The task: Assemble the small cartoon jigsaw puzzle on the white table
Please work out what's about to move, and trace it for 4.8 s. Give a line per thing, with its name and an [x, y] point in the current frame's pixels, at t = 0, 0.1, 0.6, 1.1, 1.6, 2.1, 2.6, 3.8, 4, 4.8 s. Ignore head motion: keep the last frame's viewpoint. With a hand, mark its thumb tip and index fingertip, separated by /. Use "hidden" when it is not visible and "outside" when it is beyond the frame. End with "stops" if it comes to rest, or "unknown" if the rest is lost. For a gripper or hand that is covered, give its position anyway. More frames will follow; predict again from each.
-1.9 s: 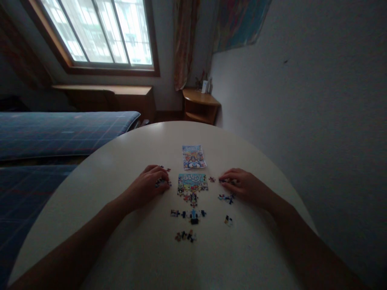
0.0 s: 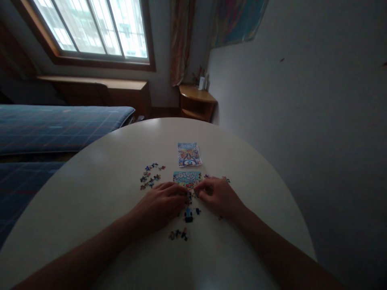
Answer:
left hand: [184, 203]/[191, 203] [183, 204]/[190, 204] [184, 204]/[191, 204] [184, 205]/[192, 205] [183, 205]/[192, 204] [184, 205]/[191, 204] [184, 204]/[191, 203] [176, 195]/[181, 197] [176, 196]/[183, 194] [180, 223]/[192, 219]
right hand: [201, 193]/[194, 192] [201, 193]/[193, 193] [196, 197]/[191, 192] [194, 199]/[194, 193] [194, 199]/[196, 195] [195, 201]/[195, 194] [197, 201]/[193, 199] [217, 182]/[212, 180] [212, 188]/[206, 180] [223, 193]/[220, 178]

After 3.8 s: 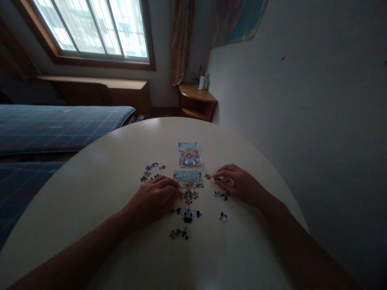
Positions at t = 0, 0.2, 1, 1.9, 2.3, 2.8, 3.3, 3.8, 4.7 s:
left hand: [177, 194]/[182, 196] [176, 195]/[184, 193] [180, 222]/[193, 218] [183, 220]/[195, 212] [182, 207]/[190, 207] [176, 196]/[183, 198] [178, 203]/[188, 202] stops
right hand: [218, 181]/[212, 179] [213, 187]/[206, 179] [223, 192]/[221, 177] [212, 179]/[211, 178] [211, 177]/[211, 177] [211, 173]/[212, 175] [213, 175]/[210, 172] [212, 181]/[211, 183] [213, 185]/[210, 179]

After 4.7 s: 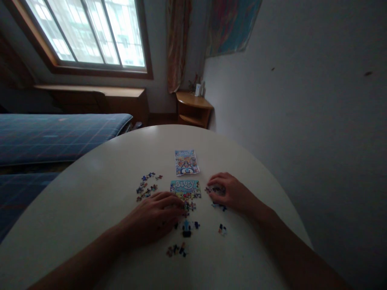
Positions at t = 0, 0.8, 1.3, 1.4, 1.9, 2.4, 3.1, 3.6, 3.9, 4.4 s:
left hand: [176, 217]/[188, 216] [175, 216]/[188, 215] [175, 215]/[187, 215] [175, 215]/[187, 215] [174, 215]/[187, 215] [174, 215]/[186, 216] [155, 190]/[158, 188] [151, 187]/[154, 186] [154, 187]/[156, 187] [154, 189]/[156, 187]
right hand: [210, 194]/[207, 188] [227, 189]/[223, 186] [230, 197]/[231, 196] [229, 202]/[229, 199] [227, 200]/[225, 197] [225, 204]/[227, 203] [213, 219]/[211, 220] [211, 194]/[208, 195] stops

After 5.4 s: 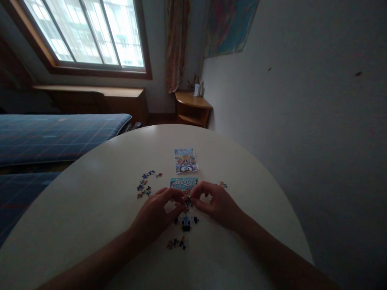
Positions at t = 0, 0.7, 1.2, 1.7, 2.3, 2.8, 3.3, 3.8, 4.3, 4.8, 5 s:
small yellow-green and blue jigsaw piece: [186, 197] [195, 200] [196, 200] [200, 207] [201, 208] [201, 208] [201, 208] [201, 208] [201, 208] hidden hidden
small reddish-orange jigsaw piece: [159, 175] [159, 175] [159, 175] [159, 175] [159, 175] [159, 175] [159, 175] [160, 176] [161, 179] [169, 193] [171, 194]
left hand: [182, 204]/[182, 200] [182, 213]/[190, 212] [181, 213]/[190, 212] [153, 187]/[156, 188] [139, 186]/[140, 186] [138, 188]/[137, 188] [146, 179]/[147, 180] [159, 177]/[160, 179] [159, 178]/[160, 180] [166, 191]/[167, 196] [167, 194]/[168, 196]
right hand: [193, 201]/[192, 200] [201, 200]/[196, 199] [201, 202]/[196, 200] [204, 205]/[198, 205] [213, 208]/[214, 202] [216, 197]/[216, 192] [212, 190]/[211, 190] [212, 191]/[210, 191] [211, 191]/[210, 192] [197, 202]/[195, 201] [192, 199]/[190, 200]

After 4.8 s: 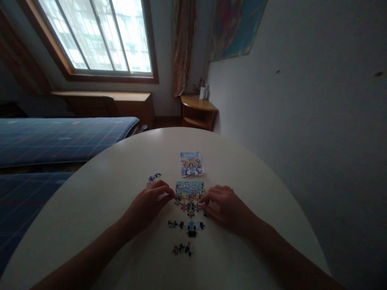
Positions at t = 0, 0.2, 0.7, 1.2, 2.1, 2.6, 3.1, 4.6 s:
small reddish-orange jigsaw piece: [175, 197] [176, 197] [176, 198] [178, 204] stops
left hand: [172, 194]/[173, 199] [172, 198]/[174, 200] [179, 197]/[173, 199] [168, 199]/[171, 197] [175, 209]/[180, 208] [174, 207]/[177, 208] [173, 207]/[175, 208] [173, 209]/[180, 209]
right hand: [203, 207]/[201, 206] [198, 204]/[195, 204] [178, 203]/[175, 200] [180, 210]/[180, 204] [186, 214]/[182, 209] [186, 213]/[183, 212] [186, 215]/[182, 210] [185, 211]/[184, 211]

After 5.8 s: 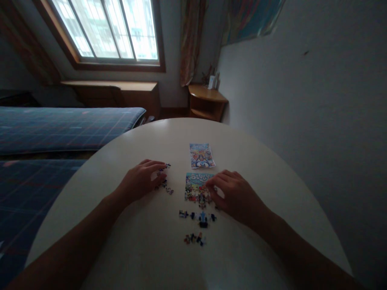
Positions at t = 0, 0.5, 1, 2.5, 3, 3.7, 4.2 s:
left hand: [164, 174]/[166, 168] [164, 174]/[166, 171] [168, 172]/[172, 165] [167, 183]/[168, 184] [168, 182]/[170, 180] stops
right hand: [209, 188]/[207, 189] [219, 178]/[217, 179] [219, 178]/[216, 179] [220, 177]/[217, 179] [219, 179]/[217, 180] [216, 183]/[213, 182] [216, 182]/[213, 181]

